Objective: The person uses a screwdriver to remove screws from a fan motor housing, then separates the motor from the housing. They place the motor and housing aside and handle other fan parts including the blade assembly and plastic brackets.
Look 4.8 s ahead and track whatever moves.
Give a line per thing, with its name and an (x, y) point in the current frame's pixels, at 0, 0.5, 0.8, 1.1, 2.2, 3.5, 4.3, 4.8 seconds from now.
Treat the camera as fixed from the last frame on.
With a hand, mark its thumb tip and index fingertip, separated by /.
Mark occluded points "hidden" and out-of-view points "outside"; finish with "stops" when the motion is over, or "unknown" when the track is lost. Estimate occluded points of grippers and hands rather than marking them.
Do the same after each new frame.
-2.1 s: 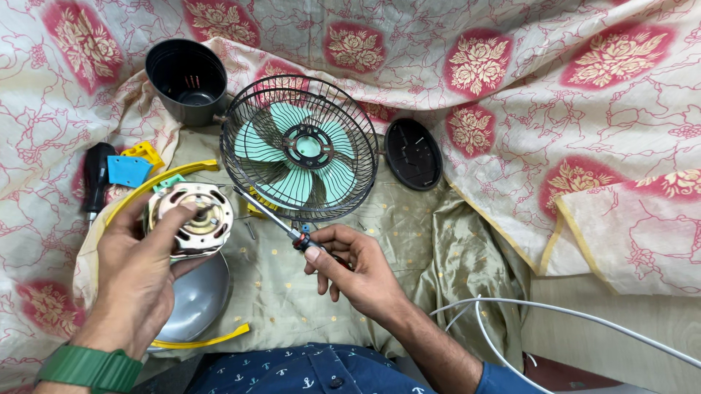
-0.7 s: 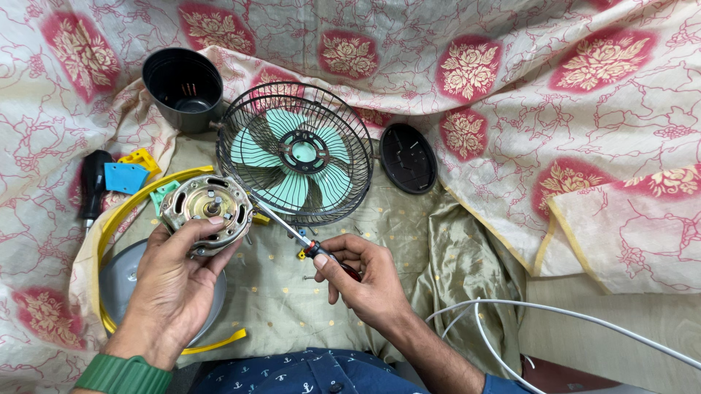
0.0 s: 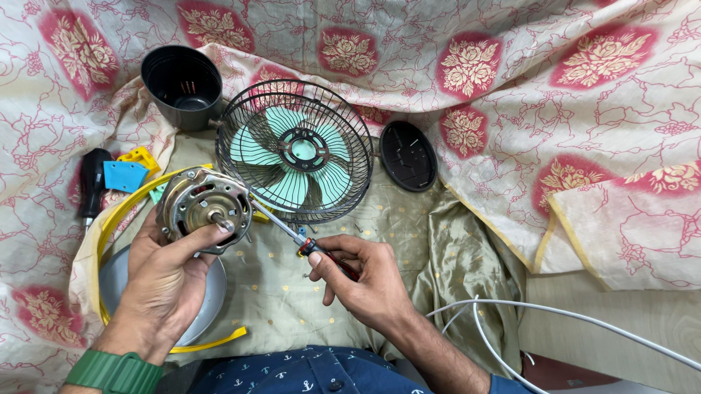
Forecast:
metal fan motor: (205, 212) (196, 215) (196, 218) (197, 211) (243, 233) (244, 232) (262, 235) (264, 228)
red and black screwdriver: (306, 245) (309, 245) (311, 242) (315, 237) (315, 222) (329, 225) (317, 251) (327, 234)
left hand: (221, 232)/(201, 189) (233, 243)/(162, 196) (238, 246)/(157, 193) (236, 238)/(149, 188) (273, 266)/(206, 207) (257, 229)/(216, 209) (286, 256)/(250, 215) (287, 254)/(242, 201)
right hand: (314, 259)/(310, 249) (316, 260)/(318, 240) (318, 260)/(320, 236) (320, 256)/(322, 231) (287, 247)/(281, 223) (299, 241)/(298, 230) (290, 277)/(288, 277) (300, 263)/(298, 267)

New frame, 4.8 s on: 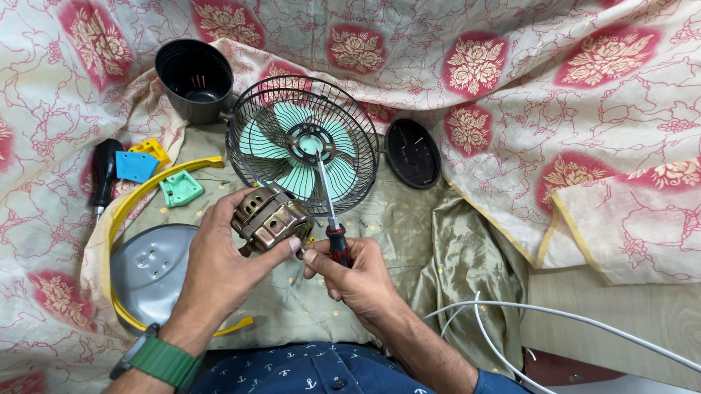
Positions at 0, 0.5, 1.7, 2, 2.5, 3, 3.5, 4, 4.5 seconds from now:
metal fan motor: (272, 220) (263, 224) (240, 248) (262, 251) (284, 249) (323, 231) (357, 226) (371, 212) (346, 204)
red and black screwdriver: (334, 228) (335, 226) (389, 213) stops
black cup-shaped motor housing: (195, 80) (195, 80) (195, 80) (195, 80) (195, 80) (195, 80) (195, 80) (193, 86) (213, 149)
left hand: (294, 246)/(251, 193) (283, 242)/(249, 203) (226, 232)/(245, 248) (265, 240)/(239, 244) (307, 257)/(266, 230) (329, 249)/(299, 178) (208, 106)/(178, 109) (181, 110)/(185, 90) (206, 181)/(227, 154)
right hand: (307, 256)/(304, 259) (301, 253)/(299, 258) (387, 234)/(399, 217) (366, 214)/(368, 198) (314, 228)/(283, 230) (343, 238)/(318, 204) (400, 219)/(348, 187) (410, 204)/(362, 177) (394, 196)/(334, 171)

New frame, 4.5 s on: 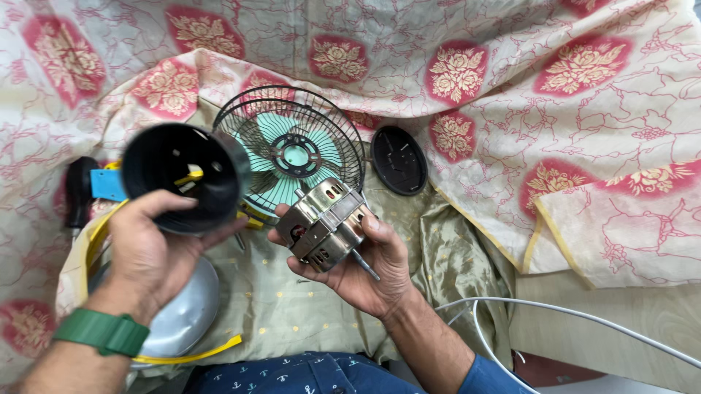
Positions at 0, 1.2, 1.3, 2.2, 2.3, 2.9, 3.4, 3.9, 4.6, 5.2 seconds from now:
metal fan motor: (324, 224) (320, 258) (322, 256) (314, 262) (312, 263) (308, 260) (312, 265) (306, 267) (338, 225) (371, 229)
black cup-shaped motor housing: (184, 177) (259, 247) (261, 252) (262, 267) (260, 268) (260, 263) (263, 262) (260, 265) (156, 160) (138, 103)
left hand: (181, 205)/(203, 176) (239, 223)/(217, 224) (245, 225)/(229, 208) (233, 236)/(281, 235) (232, 234)/(281, 233) (228, 232)/(281, 234) (235, 232)/(287, 233) (230, 231)/(287, 236) (75, 147)/(133, 151) (71, 88)/(112, 109)
right hand: (371, 215)/(312, 191) (316, 268)/(325, 220) (317, 260)/(328, 222) (287, 302)/(324, 218) (286, 305)/(320, 221) (285, 300)/(314, 215) (291, 307)/(314, 217) (286, 310)/(305, 220) (345, 228)/(367, 182) (389, 219)/(396, 207)

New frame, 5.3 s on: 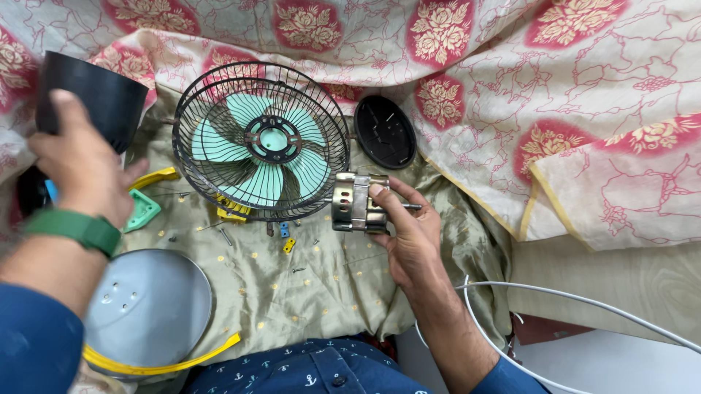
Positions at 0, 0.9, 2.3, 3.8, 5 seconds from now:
metal fan motor: (361, 204) (386, 221) (425, 250) (371, 251) (361, 249)
black cup-shaped motor housing: (92, 101) (129, 121) stops
wire fan cage with teal blades: (264, 141) (264, 129) (329, 115) (248, 126) (248, 126)
black round lid: (386, 131) (386, 131) (386, 131) (372, 141) (377, 167)
left hand: (61, 93)/(67, 118) (211, 161)/(212, 166) (281, 140)/(285, 144) (382, 161)/(388, 153) (373, 168)/(383, 150)
right hand: (379, 190)/(387, 179) (404, 212)/(412, 201) (451, 246)/(463, 231) (395, 260)/(401, 225) (412, 185)/(415, 175)

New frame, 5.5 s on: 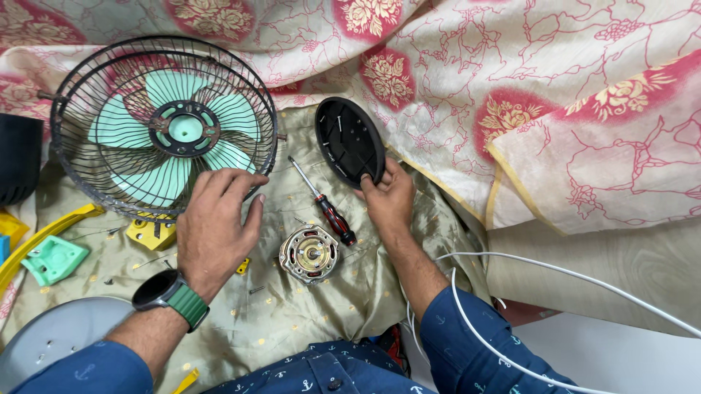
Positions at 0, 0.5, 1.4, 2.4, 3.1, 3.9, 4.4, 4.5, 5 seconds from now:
metal fan motor: (310, 254) (310, 254) (310, 254) (310, 254) (310, 254) (310, 254) (310, 248) (313, 246) (308, 233)
black round lid: (349, 142) (329, 149) (372, 126) (378, 120) (358, 123) (337, 126) stops
left hand: (259, 200)/(262, 182) (250, 208)/(253, 191) (276, 190)/(278, 174) (311, 174)/(325, 155) (331, 194)/(326, 168) (283, 259)/(261, 221) (320, 299)/(277, 239) (316, 293)/(277, 233) (305, 281)/(276, 219)
right hand: (363, 176)/(370, 154) (376, 185)/(360, 148) (382, 158)/(388, 142) (391, 155)/(396, 141) (380, 154)/(377, 145) (335, 196)/(332, 188) (318, 224)/(317, 220) (316, 225)/(315, 221) (312, 224)/(312, 217)

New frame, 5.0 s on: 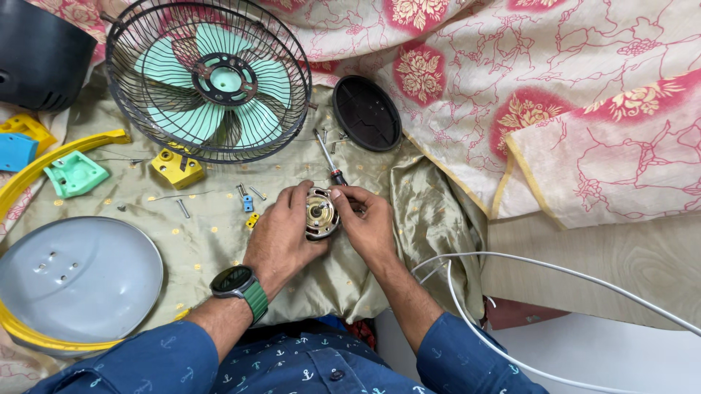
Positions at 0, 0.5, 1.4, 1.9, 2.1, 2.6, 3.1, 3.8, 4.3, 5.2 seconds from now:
metal fan motor: (319, 212) (306, 222) stops
red and black screwdriver: (336, 175) (336, 176) (346, 172) (344, 177) (342, 177) (339, 185) stops
yellow plastic block bracket: (177, 167) (177, 167) (141, 202) (140, 182) (137, 183) (122, 186) stops
grey round base plate: (80, 280) (80, 280) (80, 280) (80, 280) (80, 280) (80, 280) (80, 280) (80, 280) (86, 289) (110, 266)
curved yellow plastic strip: (15, 188) (15, 188) (15, 188) (15, 188) (15, 188) (15, 188) (15, 188) (15, 188) outside outside
left hand: (323, 244)/(306, 182) (323, 238)/(291, 186) (172, 217)/(126, 183) (172, 196)/(129, 160) (175, 195)/(122, 153) (83, 260)/(48, 228) (111, 263)/(79, 233) (116, 270)/(80, 258) (20, 272)/outside (26, 240)/(30, 220)
right hand: (335, 195)/(334, 191) (341, 192)/(339, 191) (345, 181)/(346, 169) (345, 185)/(343, 176) (343, 186)/(345, 176) (334, 200)/(343, 179) (348, 189)/(343, 177) (342, 170)/(350, 157) (212, 212)/(215, 204) (189, 270)/(212, 241)

